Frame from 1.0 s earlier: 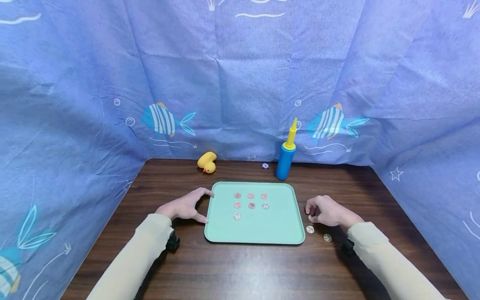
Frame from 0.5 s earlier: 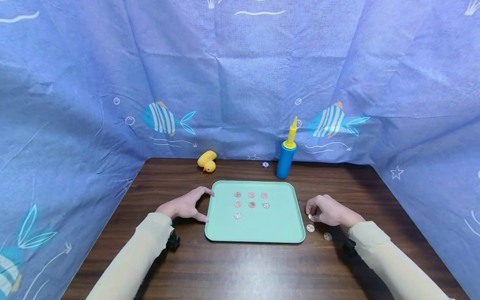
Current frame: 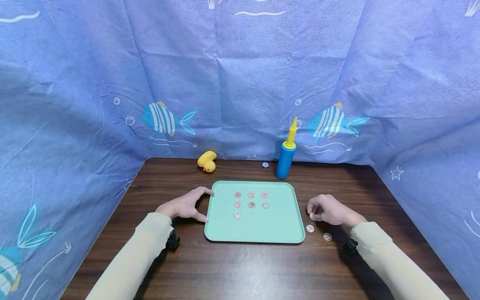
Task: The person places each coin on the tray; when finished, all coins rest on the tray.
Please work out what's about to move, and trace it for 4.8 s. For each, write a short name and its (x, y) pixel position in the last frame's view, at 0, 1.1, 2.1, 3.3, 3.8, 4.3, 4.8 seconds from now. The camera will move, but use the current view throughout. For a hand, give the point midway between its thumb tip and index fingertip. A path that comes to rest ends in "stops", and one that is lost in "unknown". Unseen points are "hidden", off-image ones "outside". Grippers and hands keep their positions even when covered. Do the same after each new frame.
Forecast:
silver coin: (311, 216) (304, 207) (276, 209) (256, 217) stops
right hand: (313, 218) (305, 209) (276, 211) (257, 218) (255, 218) stops

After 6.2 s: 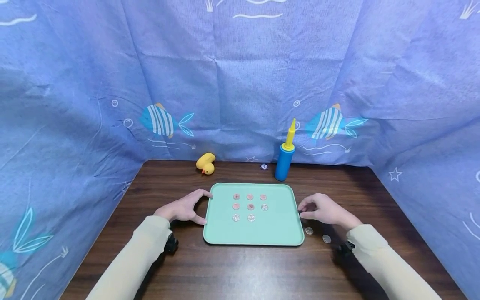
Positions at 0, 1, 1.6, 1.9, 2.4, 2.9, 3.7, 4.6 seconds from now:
silver coin: (309, 230) (309, 227) (308, 224) (307, 223) (307, 222) (308, 222) (308, 221) (287, 212)
right hand: (301, 216) (308, 228) (308, 226) (309, 226) (310, 225) (310, 225) (311, 224) (286, 215)

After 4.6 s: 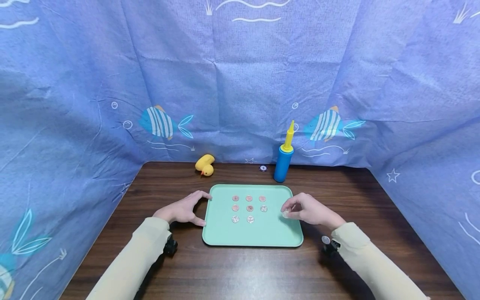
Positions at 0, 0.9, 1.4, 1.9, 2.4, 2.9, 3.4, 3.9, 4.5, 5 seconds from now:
silver coin: (286, 213) (266, 219) stops
right hand: (285, 216) (265, 222) (265, 221) (265, 221) (265, 222) (265, 222) (266, 222) (282, 214) (311, 223) (322, 238)

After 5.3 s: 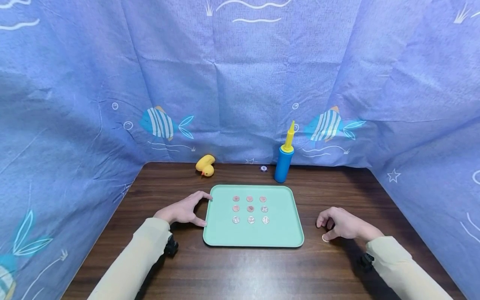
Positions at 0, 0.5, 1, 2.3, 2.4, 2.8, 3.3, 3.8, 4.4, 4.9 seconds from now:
silver coin: (325, 238) (323, 235) (323, 234) (324, 233) (324, 233) (323, 232) (322, 233) (322, 232) (319, 229) (300, 218)
right hand: (323, 237) (321, 235) (321, 236) (325, 234) (325, 234) (324, 233) (324, 233) (324, 235) (321, 230) (299, 220)

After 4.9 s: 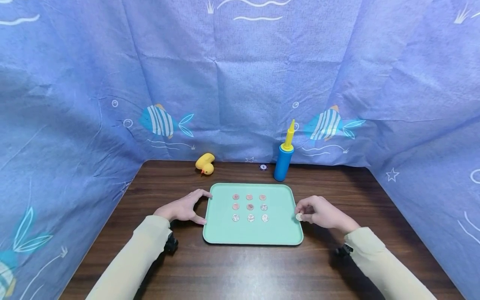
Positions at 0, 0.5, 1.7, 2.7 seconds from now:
silver coin: (299, 217) (275, 215) (239, 226) hidden
right hand: (299, 219) (274, 215) (238, 229) unknown

